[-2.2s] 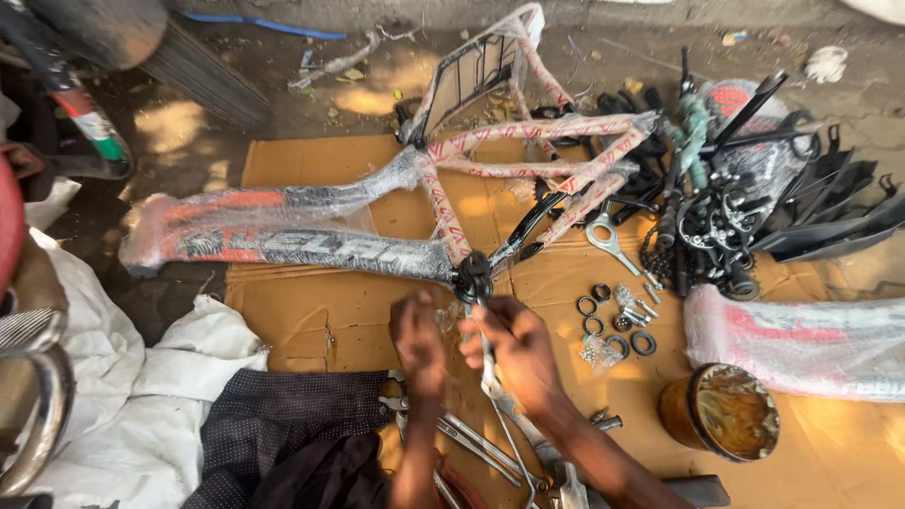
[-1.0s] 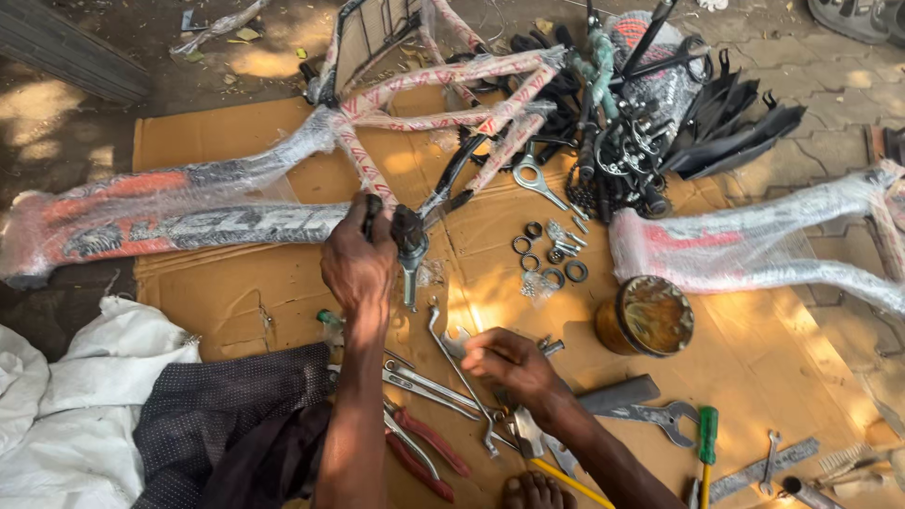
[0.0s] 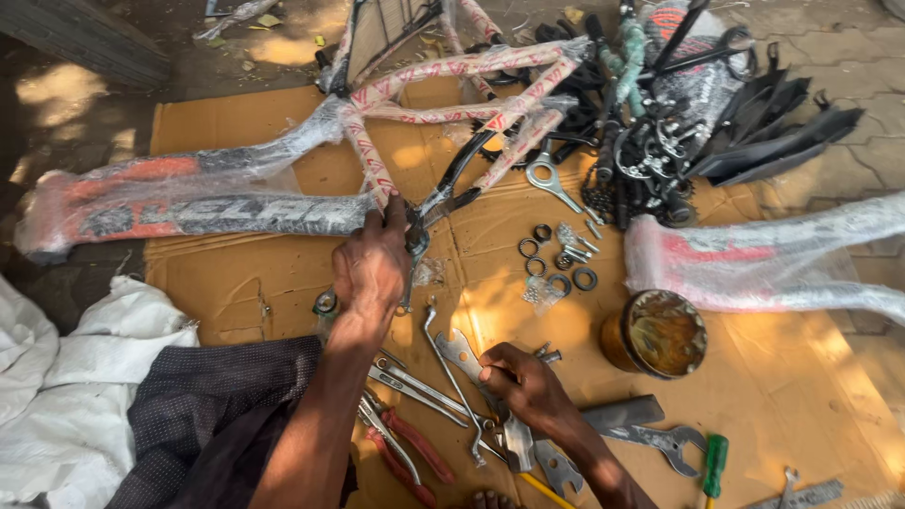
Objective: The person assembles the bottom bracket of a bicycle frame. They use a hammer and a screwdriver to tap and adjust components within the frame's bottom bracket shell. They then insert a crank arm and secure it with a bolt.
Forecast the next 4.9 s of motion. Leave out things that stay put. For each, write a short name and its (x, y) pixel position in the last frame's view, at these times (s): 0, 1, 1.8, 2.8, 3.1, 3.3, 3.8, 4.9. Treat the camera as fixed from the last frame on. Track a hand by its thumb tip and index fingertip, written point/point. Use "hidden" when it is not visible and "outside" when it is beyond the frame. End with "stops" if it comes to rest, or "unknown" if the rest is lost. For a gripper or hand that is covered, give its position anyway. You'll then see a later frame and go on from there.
left hand: (391, 242)/(391, 196) (406, 236)/(387, 208) (461, 294)/(466, 294) (447, 293)/(446, 290) (445, 293)/(447, 292) (445, 291)/(447, 293) (442, 291)/(445, 293) (440, 288)/(443, 316)
right hand: (483, 373)/(485, 367) (590, 245)/(585, 239) (482, 300)/(474, 298) (475, 308)/(473, 289) (471, 296)/(469, 286) (473, 304)/(469, 286) (470, 300)/(464, 288) (466, 304)/(460, 303)

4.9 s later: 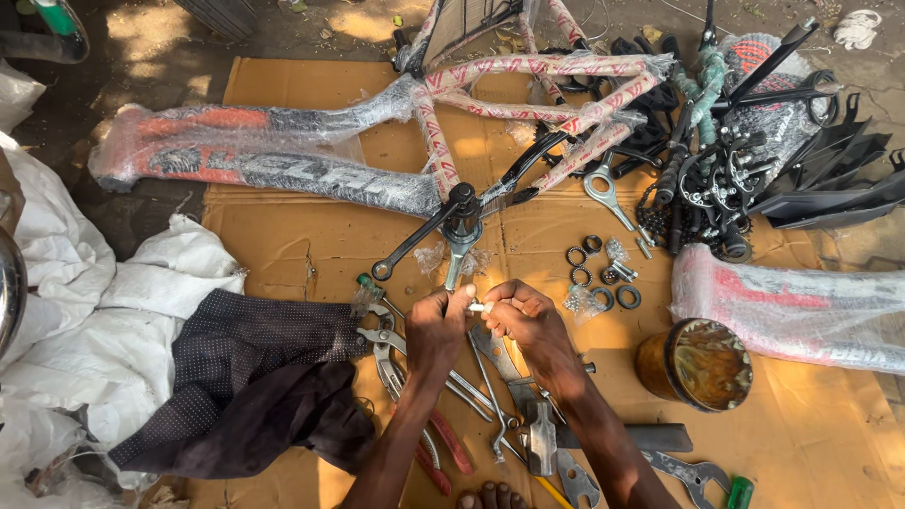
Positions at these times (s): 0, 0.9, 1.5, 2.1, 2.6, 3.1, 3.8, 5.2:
black crank arm: (420, 235) (420, 235) (456, 206) (457, 210) (457, 212) (460, 211) (453, 206) (458, 225)
small silver cotter pin: (478, 307) (471, 296) (479, 225) (468, 215) (468, 215) hidden hidden hidden
left hand: (467, 286)/(464, 314) (453, 280)/(465, 313) (449, 191)/(433, 204) (461, 195)/(453, 219) (463, 194)/(456, 205) (461, 196)/(450, 218) (449, 200)/(436, 190) (465, 227)/(470, 234)
right hand: (490, 306)/(484, 304) (484, 309)/(476, 292) (488, 239)/(489, 227) (472, 226)/(475, 214) (476, 218)/(477, 211) (468, 220)/(459, 192) (466, 213)/(455, 183) (537, 411)/(541, 382)

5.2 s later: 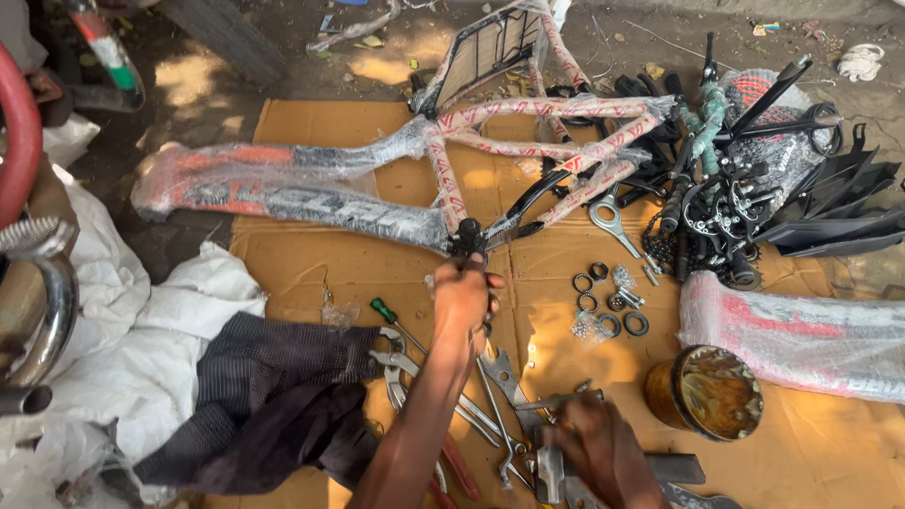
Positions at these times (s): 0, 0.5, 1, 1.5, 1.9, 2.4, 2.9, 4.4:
black crank arm: (470, 252) (475, 281) (475, 279) (467, 284) (471, 285) (463, 290) (460, 288) (444, 277)
steel hammer with dark handle: (554, 469) (557, 468) (555, 466) (589, 414) (597, 262) (603, 268) (582, 258) (498, 376)
left hand: (477, 254)/(482, 261) (468, 241)/(479, 260) (460, 222)/(477, 260) (459, 229)/(471, 268) (461, 231)/(473, 272) (455, 232)/(468, 275) (453, 227)/(464, 270) (466, 280)/(451, 283)
right hand: (550, 442)/(554, 412) (575, 492)/(560, 417) (569, 485)/(559, 425) (575, 427)/(571, 408) (580, 272)/(564, 269) (598, 272)/(585, 271) (585, 268)/(569, 270) (485, 391)/(488, 398)

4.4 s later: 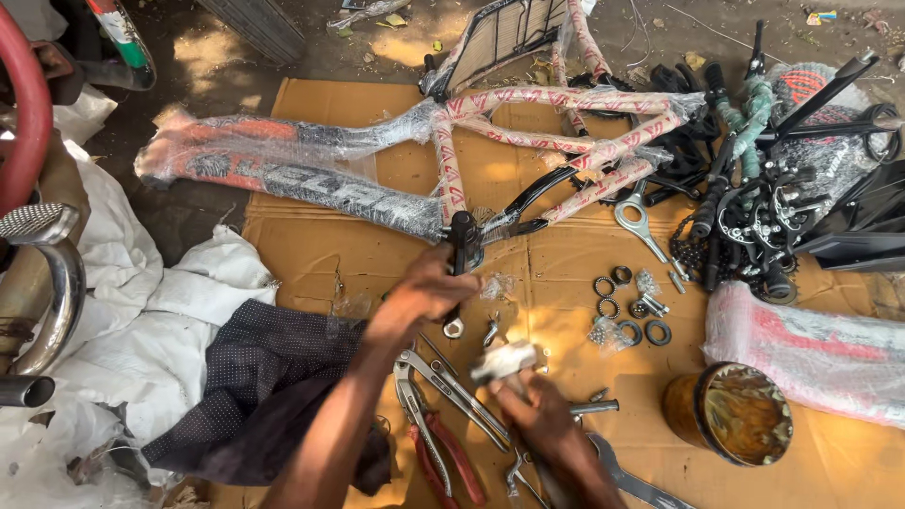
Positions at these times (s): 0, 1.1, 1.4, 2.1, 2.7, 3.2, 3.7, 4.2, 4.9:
black crank arm: (458, 269) (450, 208) (447, 171) (463, 169) (468, 168) stops
steel hammer with dark handle: (509, 375) (491, 412) stops
left hand: (481, 273)/(465, 274) (442, 162)/(383, 137) (452, 149)/(456, 160) (472, 162)/(477, 183) (477, 165)/(475, 173) (478, 172)/(477, 186) stops
right hand: (494, 385)/(496, 392) (541, 365)/(540, 358) (545, 362)/(546, 357) (548, 366)/(547, 358) (529, 294)/(519, 284) (496, 228)/(492, 221) (494, 225)/(491, 220) (486, 232)/(482, 221) (487, 232)/(486, 223)

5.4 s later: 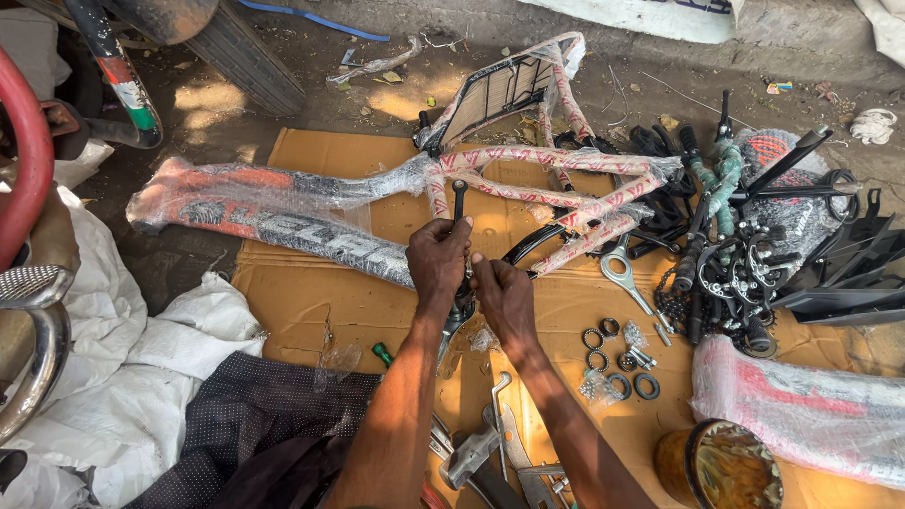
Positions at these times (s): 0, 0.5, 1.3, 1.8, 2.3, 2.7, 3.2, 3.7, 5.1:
black crank arm: (460, 219) (459, 219) (459, 218) (457, 200) (460, 198) (464, 198) (466, 205) (521, 243) (516, 255)
steel hammer with dark handle: (478, 468) (478, 468) (478, 468) (478, 468) (476, 459) (533, 496) outside stops
silver ring spanner: (441, 441) (441, 441) (441, 441) (441, 441) (441, 441) (441, 441) (482, 393) (521, 347) (485, 298)
left hand: (468, 220)/(466, 238) (468, 218)/(466, 233) (467, 215)/(466, 233) (466, 204)/(464, 225) (476, 200)/(469, 218) (477, 206)/(465, 218) (477, 208)/(469, 226) (519, 250)/(512, 252) (486, 295)/(474, 258)
right hand: (477, 255)/(476, 284) (505, 252)/(481, 285) (490, 253)/(476, 282) (475, 261)/(473, 271) (478, 490)/(497, 439) outside/(544, 459) (459, 455)/(459, 443) (535, 356)/(527, 350) (506, 303)/(505, 295)

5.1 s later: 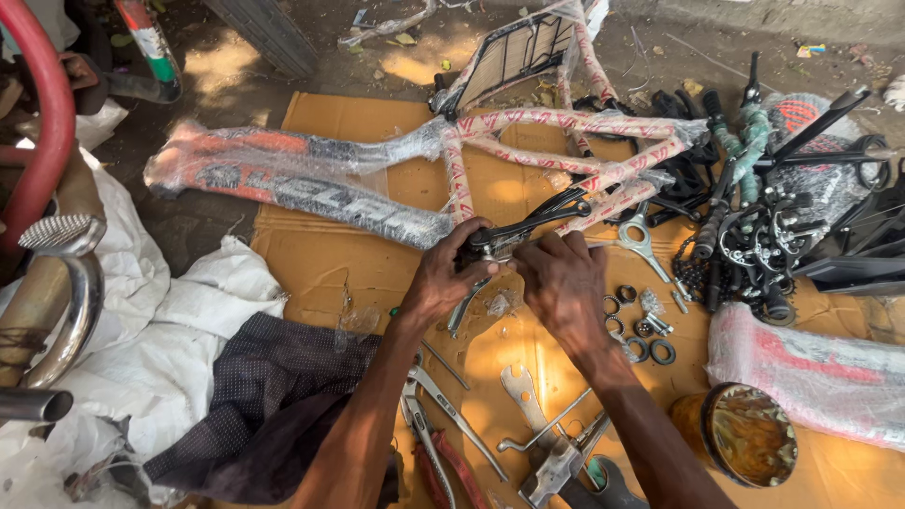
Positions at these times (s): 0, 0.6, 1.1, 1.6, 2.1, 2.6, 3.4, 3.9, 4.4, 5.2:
silver ring spanner: (506, 259) (504, 248) (551, 274) (545, 245) (505, 260) (514, 248) (499, 257) (556, 237) (499, 266) (560, 264)
right hand: (518, 273)/(517, 265) (524, 277)/(526, 272) (517, 273)/(518, 280) (520, 267)/(525, 259) (505, 274)/(505, 281) (528, 259)/(526, 251) (502, 277)/(493, 277) (517, 267)/(526, 261) (502, 279)/(500, 294) (530, 276)/(531, 268)

